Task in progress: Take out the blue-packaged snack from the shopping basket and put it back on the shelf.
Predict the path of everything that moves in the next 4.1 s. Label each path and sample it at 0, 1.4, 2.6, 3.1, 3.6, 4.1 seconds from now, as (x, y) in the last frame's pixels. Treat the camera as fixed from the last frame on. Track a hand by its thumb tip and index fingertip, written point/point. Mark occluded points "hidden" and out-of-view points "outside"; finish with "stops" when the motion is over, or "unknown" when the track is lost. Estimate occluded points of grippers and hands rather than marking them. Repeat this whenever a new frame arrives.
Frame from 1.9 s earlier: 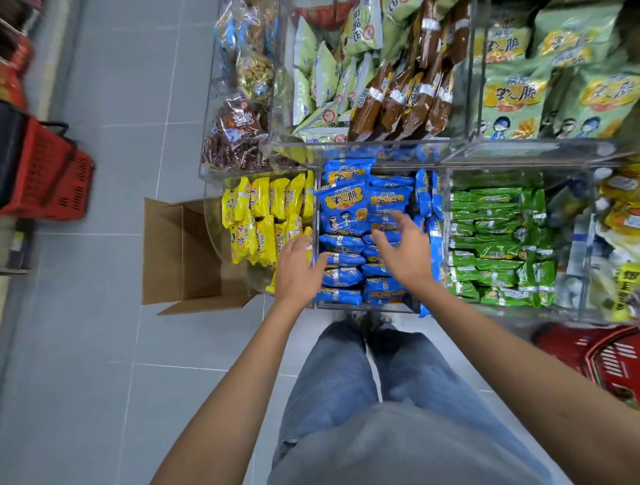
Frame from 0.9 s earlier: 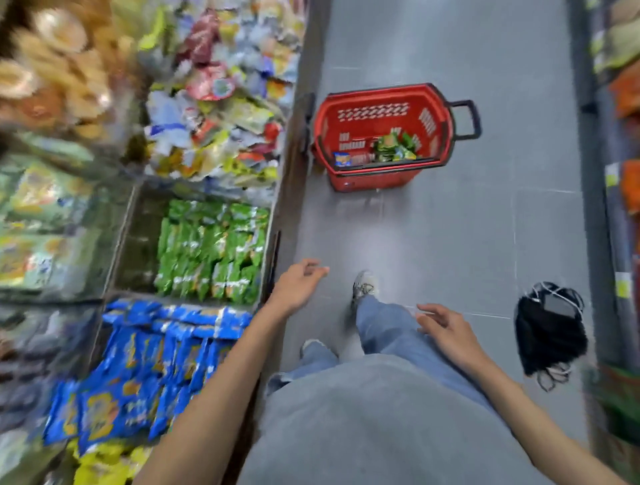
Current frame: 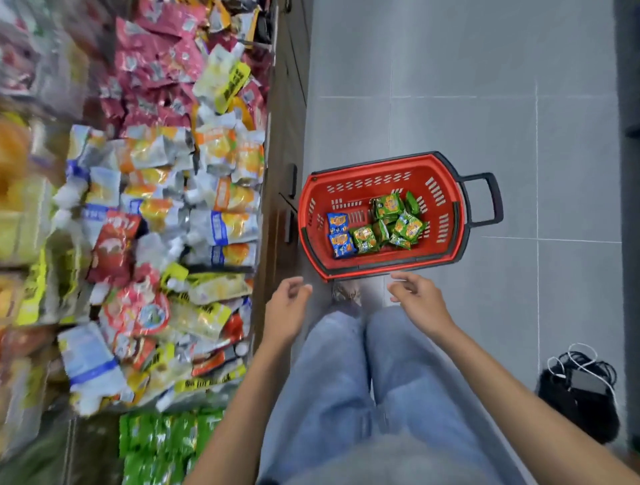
blue snack packet: (342, 245) (338, 220) (331, 234) (334, 228) hidden hidden
blue snack packet: hidden hidden (340, 240) (357, 230) (337, 240) (338, 244)
left hand: (307, 284)/(304, 278) (330, 228)/(321, 217) (333, 235)/(325, 235) (334, 223)/(331, 226) (338, 232)/(333, 234) (340, 236)/(335, 238)
right hand: (388, 284)/(386, 277) (337, 234)/(339, 232) (344, 241)/(347, 236) (355, 226)/(355, 220) (343, 217)/(338, 227) (334, 227)/(350, 220)

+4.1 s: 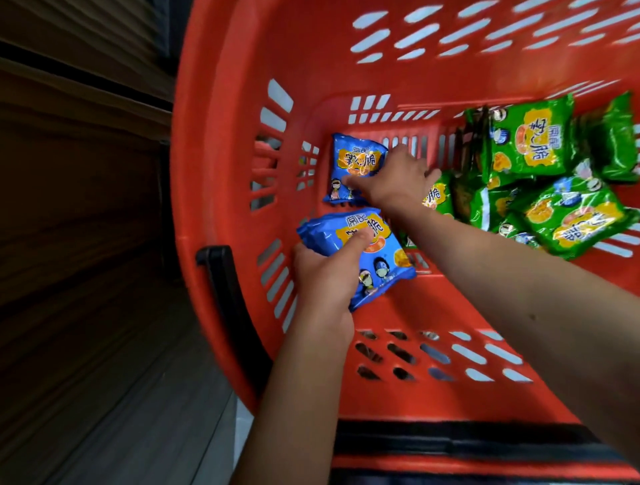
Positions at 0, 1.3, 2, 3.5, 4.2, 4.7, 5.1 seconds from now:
blue snack packet: (357, 168) hidden hidden hidden hidden outside hidden

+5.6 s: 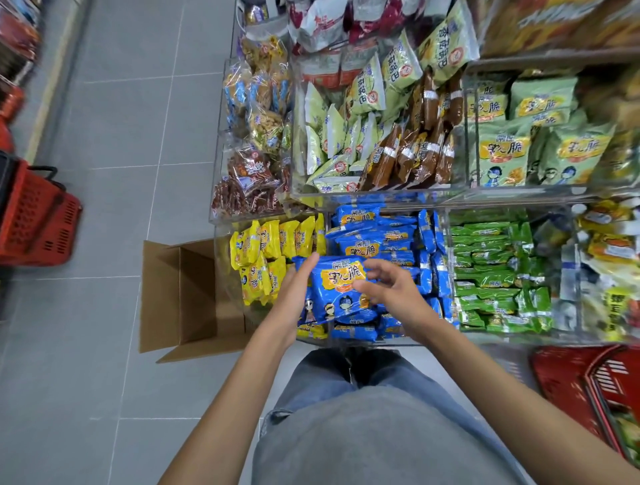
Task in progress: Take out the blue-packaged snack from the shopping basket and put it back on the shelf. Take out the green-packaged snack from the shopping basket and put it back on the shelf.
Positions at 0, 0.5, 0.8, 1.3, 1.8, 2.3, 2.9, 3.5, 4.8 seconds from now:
blue snack packet: hidden (300, 297) (313, 294) (359, 282) (364, 275) (353, 285) (367, 277) (360, 278) (367, 290)
blue snack packet: (340, 288) (358, 265) (362, 268) (363, 260) (363, 260) (363, 260) (361, 258) (359, 259) (369, 275)
blue snack packet: (360, 246) (360, 246) (360, 246) (360, 246) (360, 246) (360, 246) (364, 244) (360, 243) (370, 256)
left hand: (323, 246)/(310, 255) (293, 277)/(286, 279) (312, 279)/(306, 274) (355, 292)/(351, 270) (356, 282)/(340, 264) (361, 295)/(332, 234) (366, 286)/(340, 228) (373, 293)/(343, 234) (326, 371)/(326, 358)
right hand: (352, 281)/(358, 265) (371, 269)/(381, 265) (379, 269)/(393, 263) (377, 288)/(382, 281) (370, 286)/(383, 268) (363, 305)/(380, 264) (351, 293)/(367, 241) (352, 291)/(369, 241) (412, 392)/(416, 378)

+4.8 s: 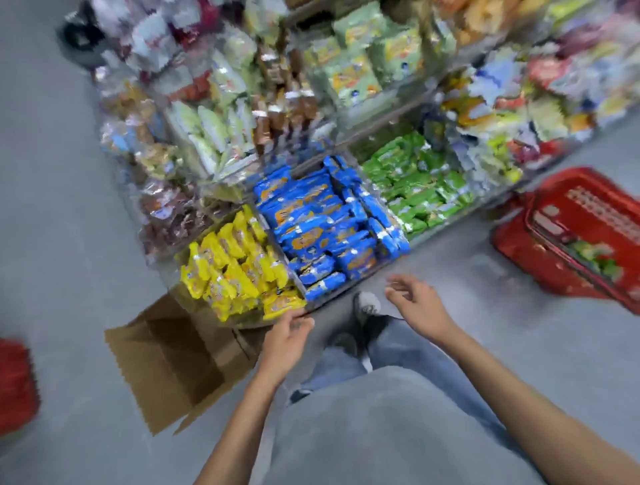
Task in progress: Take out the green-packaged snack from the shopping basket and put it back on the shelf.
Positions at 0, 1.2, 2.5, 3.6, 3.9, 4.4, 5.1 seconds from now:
green snack packet: hidden outside (569, 251) (542, 225) (536, 224) hidden hidden
green snack packet: hidden (536, 249) (536, 249) (528, 248) (542, 243) (543, 234) (534, 228)
green snack packet: hidden hidden hidden hidden hidden (551, 246) (531, 254)
left hand: (311, 321)/(307, 314) (591, 232)/(576, 230) (559, 244)/(552, 243) (531, 221)/(529, 220) (526, 220)/(522, 217) (546, 232)/(539, 225) (538, 227)/(529, 219)
right hand: (384, 293)/(384, 283) outside (555, 256)/(562, 260) (526, 244)/(535, 253) (542, 242)/(544, 247) (556, 241)/(542, 246) (531, 251)/(534, 258)

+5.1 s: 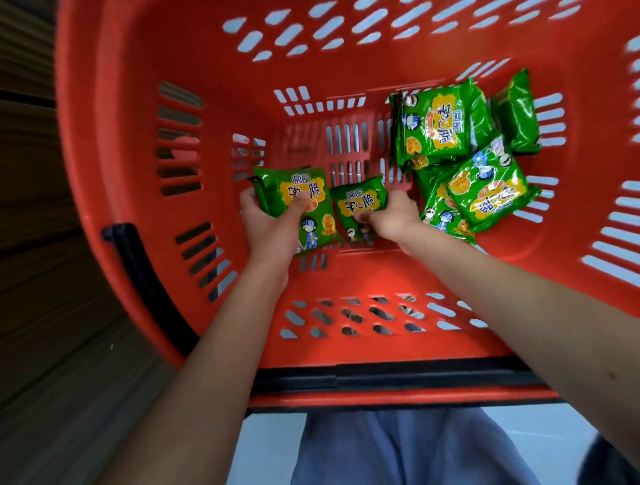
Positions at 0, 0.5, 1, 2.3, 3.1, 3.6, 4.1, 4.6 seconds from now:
green snack packet: (360, 207) (369, 197) (388, 203) hidden hidden hidden hidden hidden
green snack packet: (488, 186) (488, 186) (488, 186) hidden hidden hidden hidden outside
left hand: (306, 193)/(274, 185) (316, 183)/(309, 186) (398, 188)/(373, 181) unknown
right hand: (353, 212)/(373, 204) (372, 179)/(384, 176) (490, 165)/(441, 201) unknown

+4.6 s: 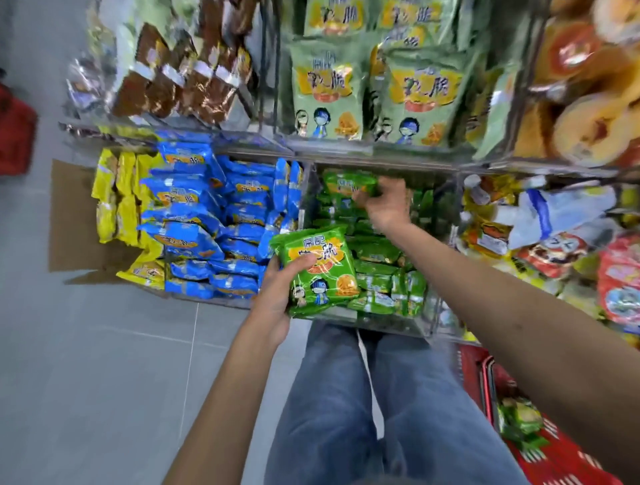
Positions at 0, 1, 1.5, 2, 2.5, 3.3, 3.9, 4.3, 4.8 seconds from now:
green snack packet: hidden hidden (278, 259) (276, 269) (280, 268) (278, 269) (280, 271) (285, 262) (335, 247)
green snack packet: (317, 269) (292, 249) (339, 227) (341, 196) stops
left hand: (317, 260)/(307, 248) (300, 237)/(282, 230) (277, 236)/(273, 236) (272, 244)/(261, 244) (280, 246)/(270, 246) (279, 246)/(269, 244) (279, 248)/(270, 248) (283, 236)/(271, 237) (288, 231)/(271, 232)
right hand: (352, 191)/(363, 191) (307, 227)/(313, 222) (332, 230)/(362, 215) (345, 208)/(357, 196) (343, 201)/(356, 208) (334, 197)/(364, 191) (332, 197)/(366, 192) (347, 204)/(376, 204) (337, 237)/(363, 224)

